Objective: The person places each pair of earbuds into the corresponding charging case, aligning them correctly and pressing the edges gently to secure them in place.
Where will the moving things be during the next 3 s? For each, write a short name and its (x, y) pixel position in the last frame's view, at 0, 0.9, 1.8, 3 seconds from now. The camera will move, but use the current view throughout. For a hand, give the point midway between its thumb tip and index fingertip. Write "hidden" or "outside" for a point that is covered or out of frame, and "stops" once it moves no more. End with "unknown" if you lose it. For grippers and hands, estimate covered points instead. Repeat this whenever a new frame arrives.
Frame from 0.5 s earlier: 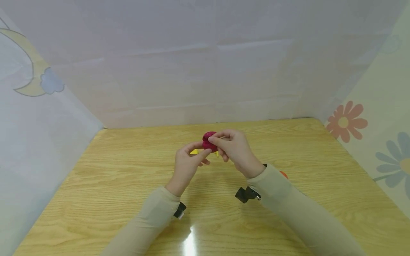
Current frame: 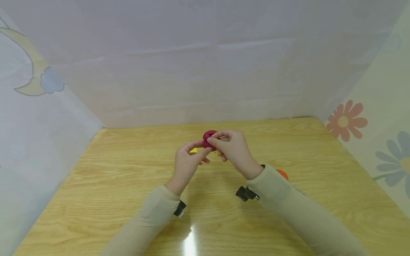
right hand: (212, 140) (212, 142) (222, 130) (220, 133)

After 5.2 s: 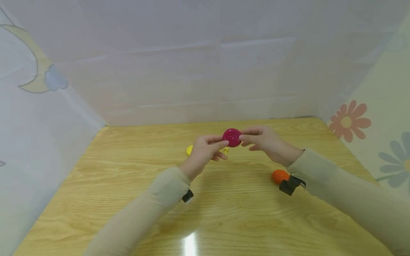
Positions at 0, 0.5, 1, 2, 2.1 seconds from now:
magenta charging case: (232, 137) (242, 138) (249, 140) (258, 142) (259, 142)
left hand: (234, 140) (244, 141) (251, 142) (260, 144) (261, 144)
right hand: (242, 137) (253, 137) (259, 139) (269, 141) (270, 142)

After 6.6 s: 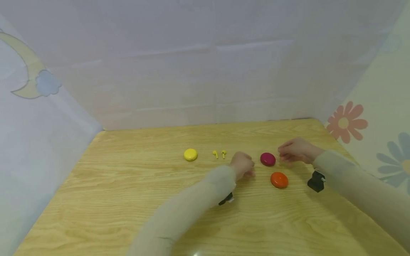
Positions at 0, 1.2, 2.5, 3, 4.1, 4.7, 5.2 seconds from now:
left hand: (258, 162) (234, 158) (213, 158) (206, 161) (188, 158) stops
right hand: (284, 151) (271, 149) (254, 150) (245, 152) (228, 154) (220, 154) (211, 153)

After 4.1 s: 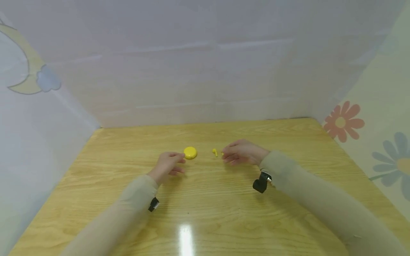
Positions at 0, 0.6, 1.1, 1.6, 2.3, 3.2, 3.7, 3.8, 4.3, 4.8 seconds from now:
yellow charging case: (190, 152) (190, 152) (190, 152) (190, 152) (190, 152) (190, 152) (192, 151) (193, 151) (196, 149) (198, 148)
left hand: (187, 156) (186, 155) (185, 154) (184, 153) (186, 154) (189, 155) (192, 154) (192, 154) (195, 153) (199, 152)
right hand: (227, 153) (219, 152) (211, 151) (206, 151) (201, 152) (198, 152) (200, 152) (201, 152) (204, 150) (207, 149)

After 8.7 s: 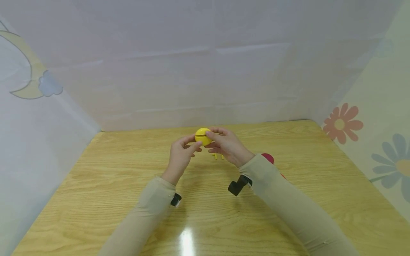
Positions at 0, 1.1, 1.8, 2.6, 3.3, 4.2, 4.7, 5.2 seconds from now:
right hand: (210, 133) (211, 131) (222, 141) (225, 148) (224, 151) (226, 154) stops

